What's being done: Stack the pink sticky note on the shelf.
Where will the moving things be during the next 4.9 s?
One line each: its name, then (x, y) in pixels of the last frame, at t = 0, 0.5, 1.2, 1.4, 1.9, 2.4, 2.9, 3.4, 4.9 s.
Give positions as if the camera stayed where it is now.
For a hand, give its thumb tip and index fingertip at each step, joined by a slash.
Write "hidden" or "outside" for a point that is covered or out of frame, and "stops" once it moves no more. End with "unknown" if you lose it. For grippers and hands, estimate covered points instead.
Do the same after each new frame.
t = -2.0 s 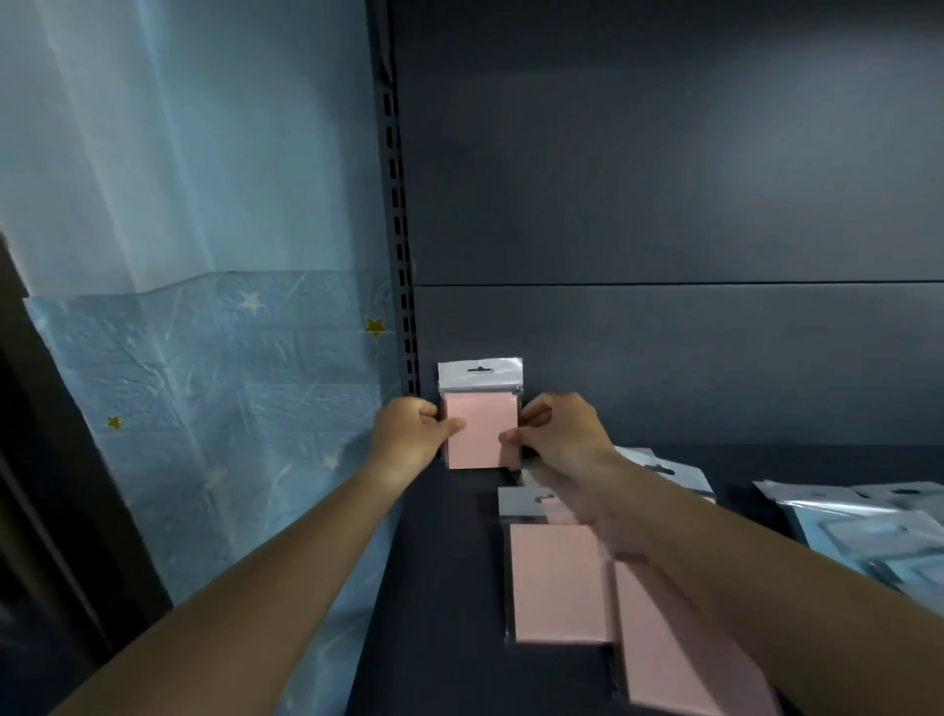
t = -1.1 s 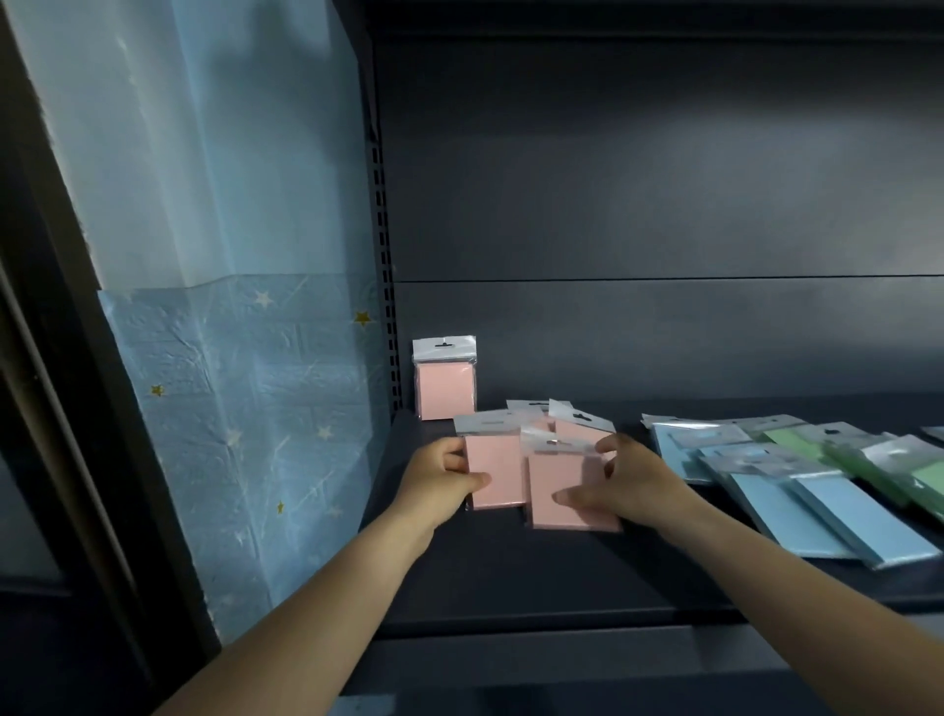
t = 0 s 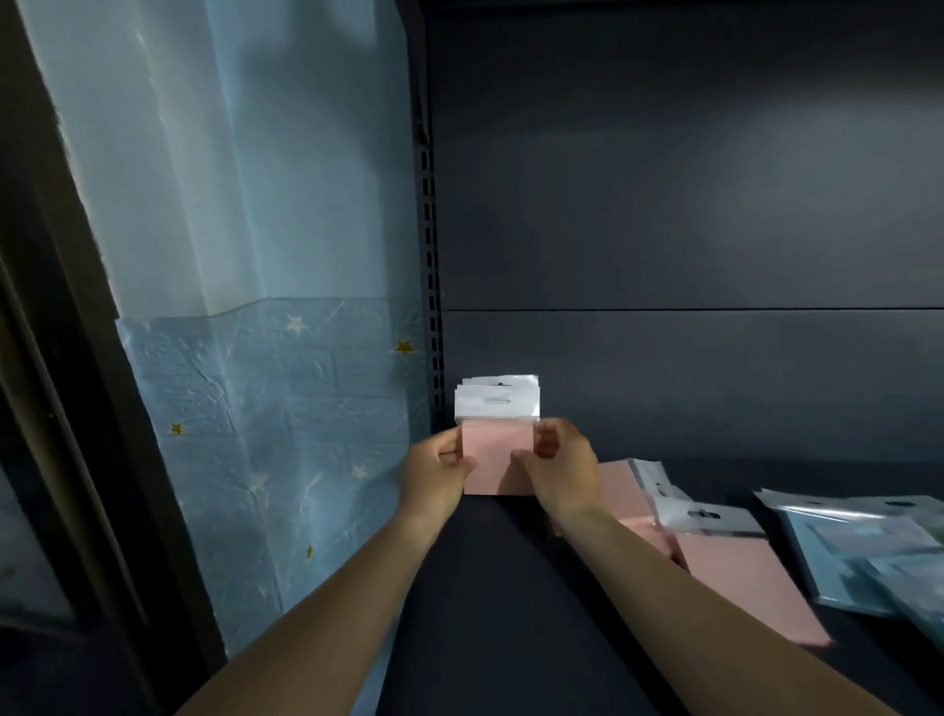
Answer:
pink sticky note pack: (627, 487) (627, 487) (627, 487) (635, 492) (638, 494) (610, 511) (612, 524) (581, 490) hidden
pink sticky note pack: (745, 576) (745, 576) (745, 576) (745, 576) (771, 595) (764, 590) (695, 547) (636, 498) (537, 438)
pink sticky note pack: (651, 534) (651, 534) (651, 534) (651, 534) (651, 534) (651, 534) (651, 534) (651, 534) (681, 542)
left hand: (470, 460)/(474, 427) (476, 447)/(470, 423) (566, 472)/(555, 455) (608, 477)/(577, 487) (625, 506)/(597, 492) (572, 526)/(556, 488) (602, 527)/(587, 495) (591, 503)/(571, 460) (585, 497)/(571, 467)
right hand: (517, 449)/(528, 429) (527, 436)/(535, 421) (663, 510)/(669, 481) (687, 568)/(699, 519) (710, 599)/(705, 518) (731, 581)/(713, 529) (673, 524)/(708, 491) (632, 481)/(666, 467) (658, 545)/(654, 492)

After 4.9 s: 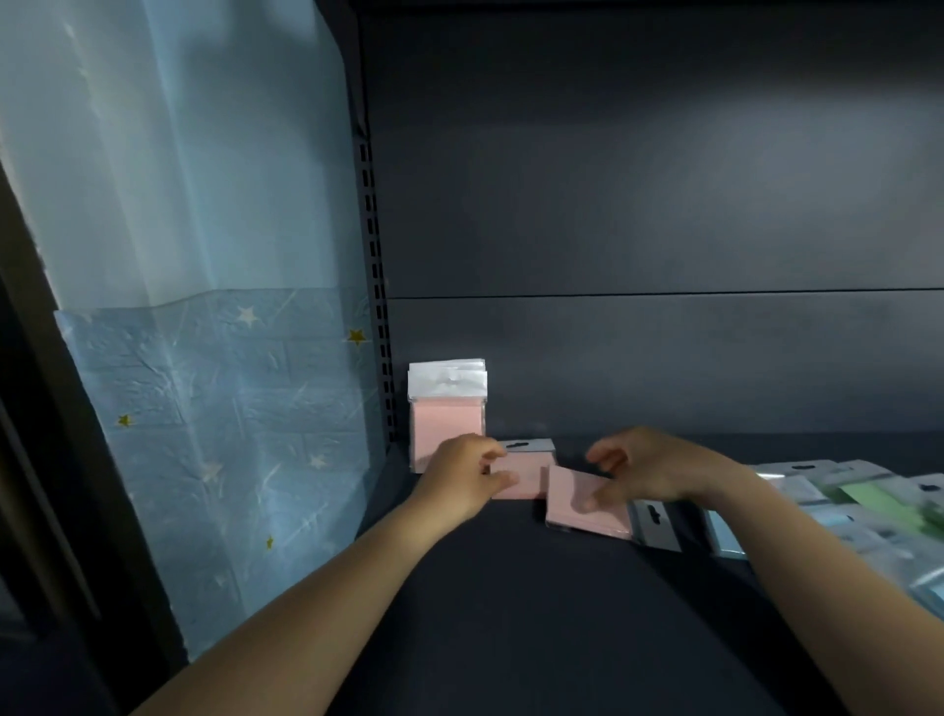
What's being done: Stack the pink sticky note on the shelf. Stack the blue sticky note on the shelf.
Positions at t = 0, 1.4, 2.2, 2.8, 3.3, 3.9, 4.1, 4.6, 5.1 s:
pink sticky note pack: (522, 471) (554, 494) (553, 541) hidden hidden hidden hidden hidden hidden
pink sticky note pack: (597, 505) (641, 537) (580, 513) (496, 421) (450, 433) stops
blue sticky note pack: hidden hidden hidden hidden hidden (937, 647) (937, 647) (931, 630) (900, 590)
blue sticky note pack: hidden hidden hidden hidden hidden outside outside outside (938, 580)
left hand: (519, 471)/(509, 444) (524, 521)/(517, 494) (550, 504)/(554, 495) (467, 431)/(460, 416) (427, 447)/(418, 436) (575, 484)/(548, 460) (759, 542)/(712, 515) (866, 643)/(830, 595) (840, 616)/(815, 572)
right hand: (580, 510)/(584, 464) (661, 540)/(637, 508) (566, 481)/(574, 450) (504, 443)/(500, 428) (460, 449)/(478, 437) (713, 465)/(723, 422) (895, 554)/(901, 509) outside outside

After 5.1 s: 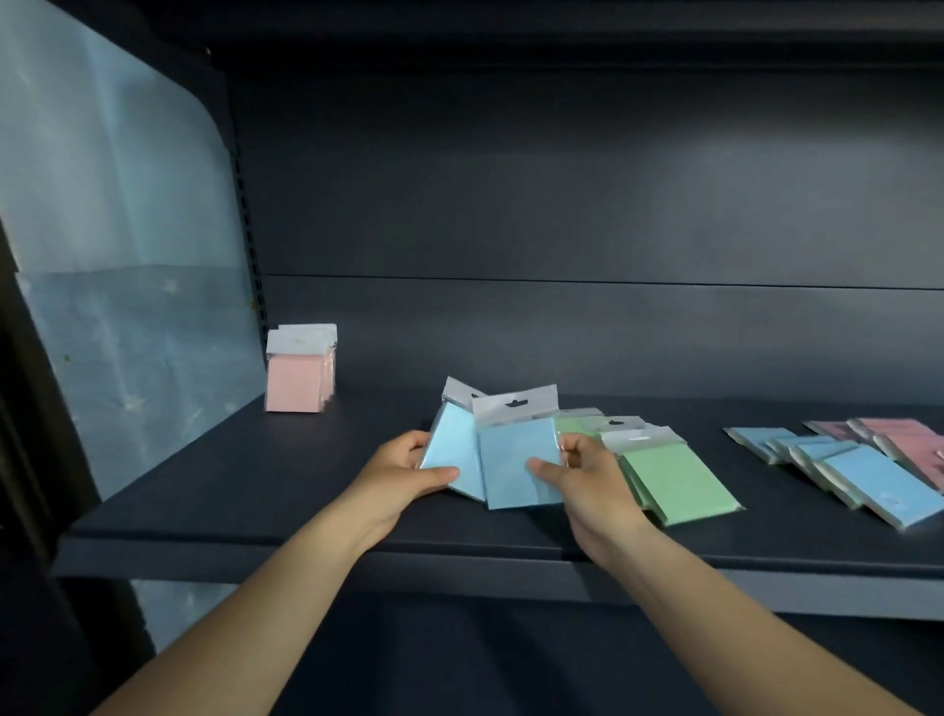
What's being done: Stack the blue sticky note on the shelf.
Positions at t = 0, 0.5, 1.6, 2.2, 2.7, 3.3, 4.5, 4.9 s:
blue sticky note pack: (456, 443) (433, 439) hidden hidden hidden hidden hidden hidden
blue sticky note pack: (519, 453) (472, 445) (398, 365) (394, 364) (395, 363) (395, 363) hidden hidden
blue sticky note packs: hidden hidden (540, 465) (540, 465) (540, 465) (530, 467) (387, 361) (385, 364)
left hand: (456, 473)/(453, 448) (444, 448)/(452, 444) (380, 374)/(382, 363) (382, 375)/(375, 368) (438, 397)/(424, 374) (487, 441)/(483, 433) (373, 373)/(380, 356) (376, 375)/(377, 364)
right hand: (529, 463)/(536, 451) (481, 454)/(499, 450) (410, 370)/(417, 358) (408, 369)/(421, 364) (503, 421)/(525, 397) (525, 467)/(549, 416) (415, 366)/(415, 354) (412, 368)/(416, 364)

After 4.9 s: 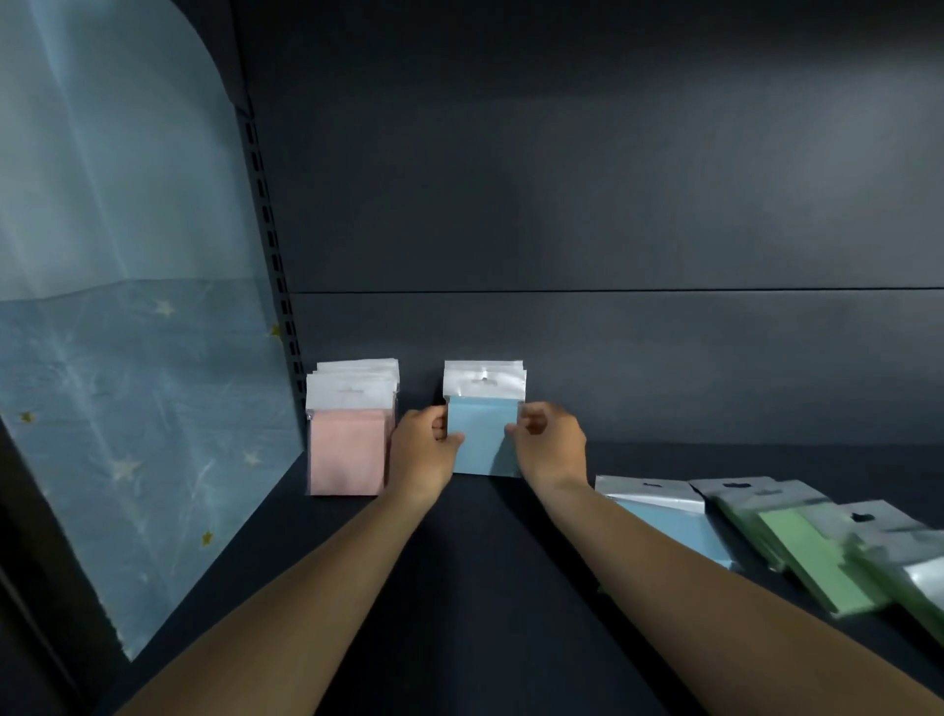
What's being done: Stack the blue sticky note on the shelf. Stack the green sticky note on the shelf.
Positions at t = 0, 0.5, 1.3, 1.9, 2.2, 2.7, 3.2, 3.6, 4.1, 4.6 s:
blue sticky note pack: (671, 528) (671, 528) (531, 505) (505, 485) (482, 472) hidden hidden hidden hidden hidden
blue sticky note pack: hidden (720, 551) (645, 517) (624, 469) (530, 482) (481, 436) stops
left hand: (460, 432)/(456, 412) (608, 522)/(575, 484) (520, 517)/(503, 480) (491, 496)/(480, 463) (515, 483)/(498, 458) (476, 438)/(456, 417) (483, 461)/(446, 472) (769, 538)/(694, 477) outside/(926, 597) outside
right hand: (514, 421)/(516, 413) (657, 483)/(668, 456) (628, 539)/(670, 503) (655, 493)/(630, 476) (553, 495)/(556, 482) (512, 456)/(516, 427) (573, 464)/(590, 424) outside/(921, 496) outside outside

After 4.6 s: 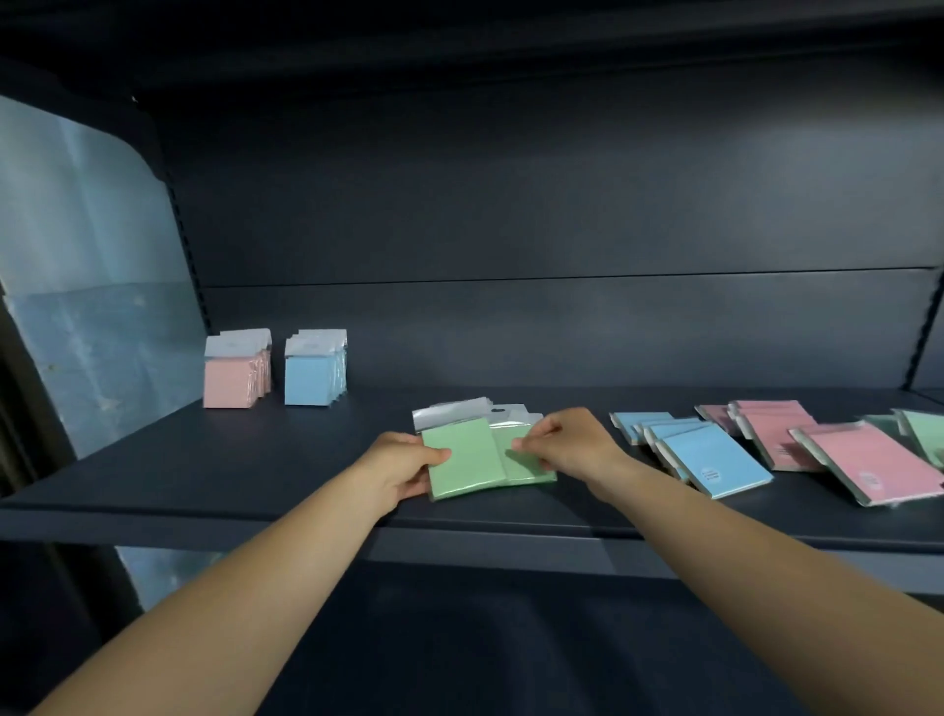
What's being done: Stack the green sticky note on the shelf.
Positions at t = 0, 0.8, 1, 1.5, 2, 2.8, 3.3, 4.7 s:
green sticky note packs: (475, 453) (423, 434) (391, 405) (383, 359) (382, 366) (380, 364) (380, 364) hidden
green sticky note packs: hidden hidden (523, 441) (523, 441) (523, 441) (518, 453) (538, 445) (377, 368)
left hand: (451, 461)/(449, 451) (417, 438)/(409, 428) (386, 411)/(374, 396) (378, 364)/(379, 353) (383, 375)/(376, 378) (465, 432)/(442, 422) (443, 444)/(432, 434) (364, 374)/(368, 371)
right hand: (509, 442)/(531, 451) (436, 444)/(451, 435) (405, 412)/(430, 394) (397, 365)/(402, 357) (399, 376)/(416, 369) (494, 453)/(528, 429) (530, 455)/(550, 439) (389, 367)/(403, 351)

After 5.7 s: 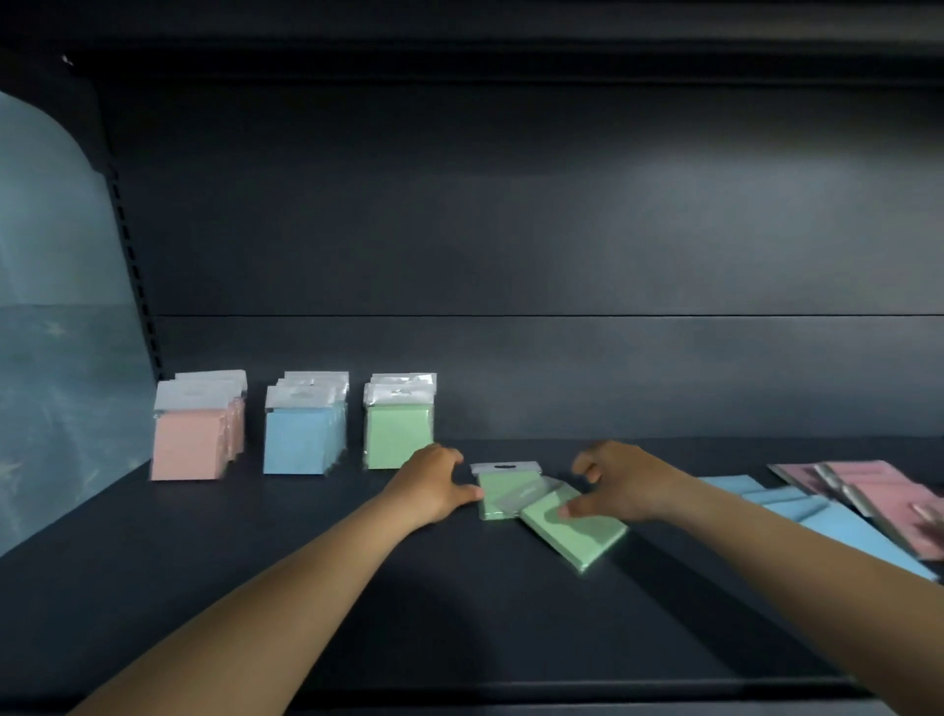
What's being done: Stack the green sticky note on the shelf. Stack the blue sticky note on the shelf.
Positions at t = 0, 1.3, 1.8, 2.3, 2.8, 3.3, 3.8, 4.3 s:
green sticky note pack: (506, 487) (506, 498) (463, 496) hidden hidden hidden hidden hidden
green sticky note pack: (569, 524) (617, 506) (511, 492) (405, 432) (396, 434) stops
left hand: (483, 487)/(459, 459) (517, 518)/(468, 485) (470, 507)/(468, 479) (384, 451)/(390, 422) (375, 444)/(382, 420) (367, 467)/(368, 460) (525, 500)/(507, 461) (838, 573)/(796, 555)
right hand: (552, 511)/(571, 477) (641, 518)/(643, 510) (532, 507)/(535, 493) (429, 450)/(430, 416) (414, 447)/(422, 420) (431, 452)/(446, 419) (677, 511)/(675, 464) (924, 586)/(891, 540)

